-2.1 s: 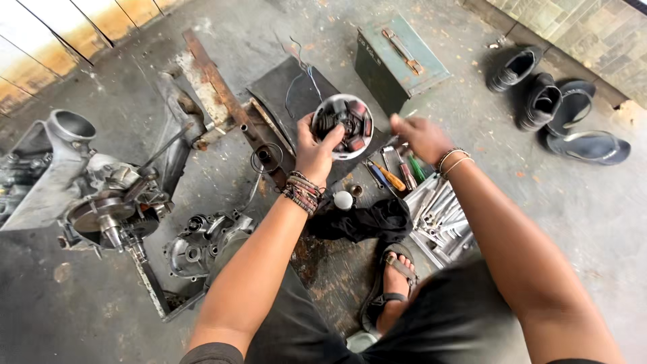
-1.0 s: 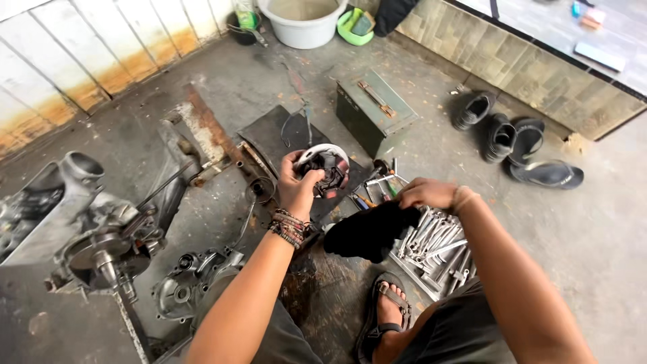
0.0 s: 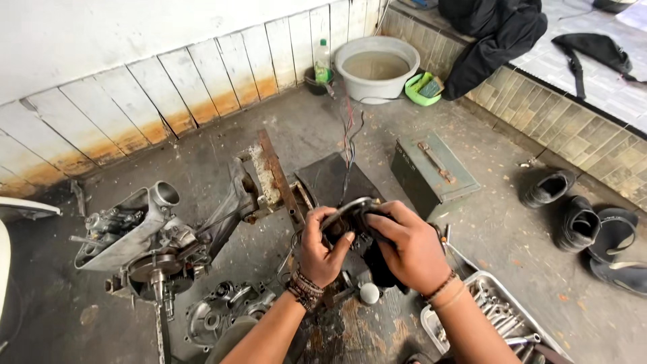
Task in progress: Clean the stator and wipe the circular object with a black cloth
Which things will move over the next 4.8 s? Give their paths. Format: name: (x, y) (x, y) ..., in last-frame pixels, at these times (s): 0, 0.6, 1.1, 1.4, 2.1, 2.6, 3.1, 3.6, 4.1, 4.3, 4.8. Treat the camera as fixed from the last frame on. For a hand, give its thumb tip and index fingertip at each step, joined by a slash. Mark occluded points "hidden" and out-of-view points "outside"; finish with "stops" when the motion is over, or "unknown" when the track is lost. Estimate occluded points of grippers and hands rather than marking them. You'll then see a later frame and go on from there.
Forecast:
round stator with coils and wires: (351, 222) (349, 226) (352, 226) (353, 226) (357, 237) (352, 230) (347, 228) (358, 223) stops
black cloth: (382, 258) (386, 261) (395, 274) (397, 256) (393, 253) (367, 281) (401, 254) (366, 265) (387, 260) (375, 273) (377, 261)
left hand: (346, 227)/(335, 212) (343, 235)/(328, 217) (345, 243)/(332, 224) (343, 246)/(327, 221) (369, 254)/(356, 220) (358, 238)/(344, 215) (353, 233)/(337, 213) (360, 238)/(345, 203) (365, 241)/(352, 219) (357, 235)/(343, 216) (361, 238)/(346, 216)
right hand: (377, 235)/(364, 222) (403, 222)/(388, 215) (401, 226)/(384, 214) (393, 212)/(392, 203) (373, 249)/(377, 217) (379, 238)/(368, 225) (403, 216)/(395, 204) (373, 235)/(388, 204) (373, 239)/(381, 206) (380, 225)/(380, 206) (388, 228)/(376, 218)

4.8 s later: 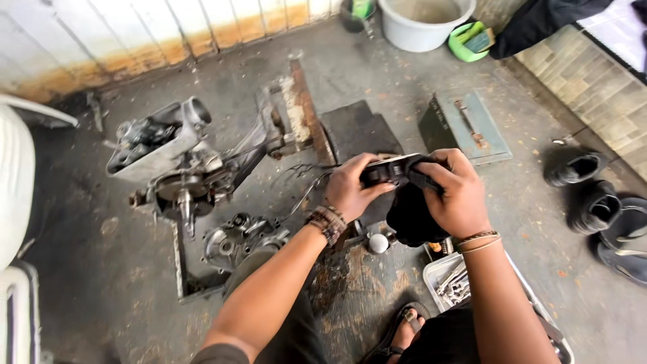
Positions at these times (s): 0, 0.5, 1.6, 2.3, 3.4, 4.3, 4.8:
round stator with coils and wires: (390, 170) (389, 166) (366, 135) (339, 119) (363, 155) (352, 138) (355, 140)
black cloth: (414, 210) (408, 212) (425, 205) (398, 209) (413, 199) (396, 208) (394, 207)
left hand: (395, 187)/(383, 162) (392, 181)/(380, 159) (363, 155)/(354, 131) (338, 148)/(322, 124) (353, 171)/(349, 147) (342, 151)/(343, 142) (336, 139)/(346, 145)
right hand: (425, 181)/(415, 168) (437, 172)/(428, 162) (455, 159)/(453, 151) (401, 173)/(412, 163) (431, 172)/(417, 165) (410, 174)/(398, 170) (423, 171)/(407, 163)

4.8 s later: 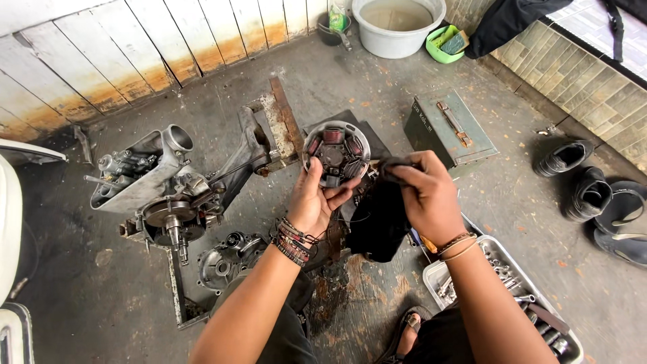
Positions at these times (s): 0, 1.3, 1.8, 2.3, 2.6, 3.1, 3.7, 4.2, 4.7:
round stator with coils and wires: (337, 154) (335, 153) (362, 163) (342, 164) (332, 161) (327, 159) (320, 162) (351, 182) (372, 212)
black cloth: (380, 216) (362, 239) (378, 213) (387, 225) (371, 227) (370, 232) (347, 223) (375, 210) (399, 238)
left hand: (317, 154)/(329, 159) (316, 163)/(324, 159) (341, 172)/(355, 184) (340, 168)/(331, 160) (334, 167)/(321, 160) (331, 160)/(310, 151) (313, 161)/(303, 159) (365, 199)/(354, 170) (378, 221)/(370, 195)
right hand: (406, 178)/(388, 172) (352, 214)/(356, 186) (392, 170)/(392, 144) (383, 187)/(372, 163) (364, 187)/(359, 161) (367, 189)/(360, 173) (348, 199)/(343, 178) (382, 176)/(368, 160) (387, 194)/(386, 186)

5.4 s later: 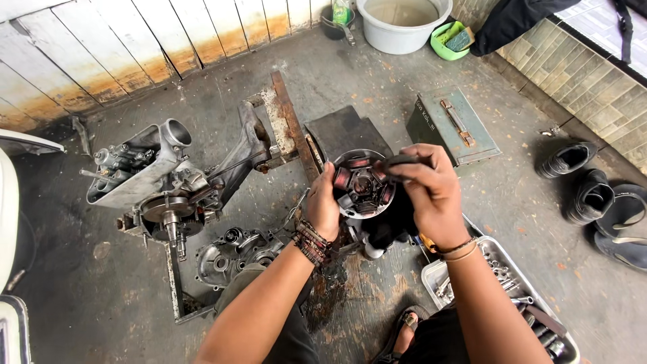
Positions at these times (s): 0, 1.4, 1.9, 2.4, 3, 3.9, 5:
round stator with coils and wires: (362, 183) (337, 177) (342, 176) (344, 178) (334, 179) (328, 169) (327, 170)
black cloth: (391, 217) (377, 224) (366, 242) (339, 240) (367, 230) (371, 241) (349, 246)
left hand: (322, 165)/(340, 174) (302, 158)/(322, 165) (311, 169)/(325, 171) (315, 173)/(332, 175) (296, 167)/(303, 168) (298, 150)/(310, 166) (292, 159)/(307, 172)
right hand: (406, 173)/(390, 168) (386, 198)/(369, 172) (380, 193)/(357, 177) (346, 223)/(343, 197) (357, 219)/(369, 193) (398, 183)/(389, 164) (334, 219)/(330, 177)

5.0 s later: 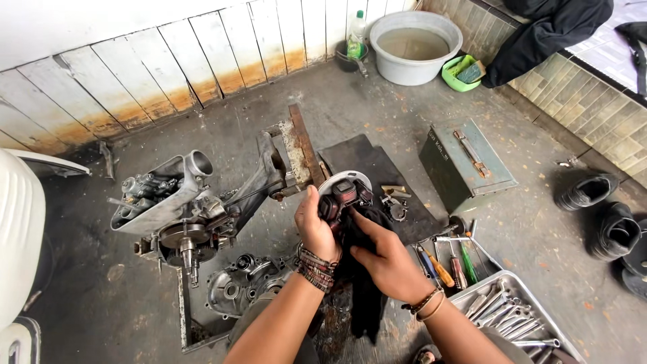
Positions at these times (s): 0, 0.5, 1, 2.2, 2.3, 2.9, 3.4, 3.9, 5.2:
round stator with coils and wires: (345, 199) (351, 201) (338, 199) (336, 202) (331, 202) (334, 200) (349, 213) (343, 205) (363, 221)
black cloth: (366, 278) (370, 265) (358, 257) (357, 226) (359, 219) (353, 242) (373, 262) (368, 260) (396, 266)
left hand: (311, 188)/(325, 201) (315, 184)/(329, 202) (297, 187)/(322, 192) (304, 190)/(324, 187) (295, 192)/(323, 179) (298, 192)/(323, 184) (319, 190)/(339, 196) (308, 190)/(330, 195) (342, 193)/(351, 198)
right hand: (351, 249)/(347, 207) (380, 246)/(357, 214) (369, 246)/(347, 213) (354, 238)/(356, 207) (350, 238)/(351, 207) (358, 231)/(355, 200) (381, 220)/(374, 200) (382, 218)/(375, 196) (395, 212)/(382, 205)

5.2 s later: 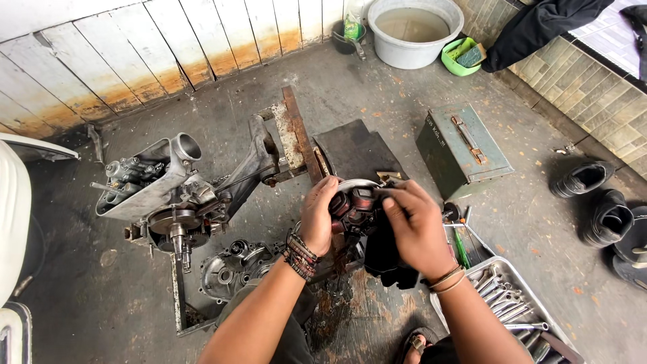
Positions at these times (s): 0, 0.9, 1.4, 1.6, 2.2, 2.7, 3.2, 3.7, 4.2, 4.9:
round stator with coils and wires: (357, 207) (356, 212) (361, 218) (360, 213) (382, 215) (414, 218) (418, 224) (405, 222) (395, 222) (413, 219)
black cloth: (388, 253) (384, 251) (380, 251) (387, 250) (385, 255) (399, 274) (442, 276) (403, 274) (410, 276) (394, 289)
left hand: (335, 179)/(345, 184) (337, 178)/(347, 189) (350, 183)/(354, 196) (348, 178)/(353, 192) (384, 189)/(378, 200) (396, 185)/(397, 201) (407, 195)/(401, 206) (392, 186)/(395, 196) (393, 197)/(385, 202) (427, 267)/(414, 191)
right hand: (388, 198)/(375, 191) (391, 192)/(379, 189) (382, 199)/(378, 200) (392, 186)/(381, 185) (404, 189)/(402, 188) (438, 183)/(424, 186) (478, 180)/(461, 189) (435, 202)/(428, 194) (424, 206)/(403, 210) (435, 190)/(420, 207)

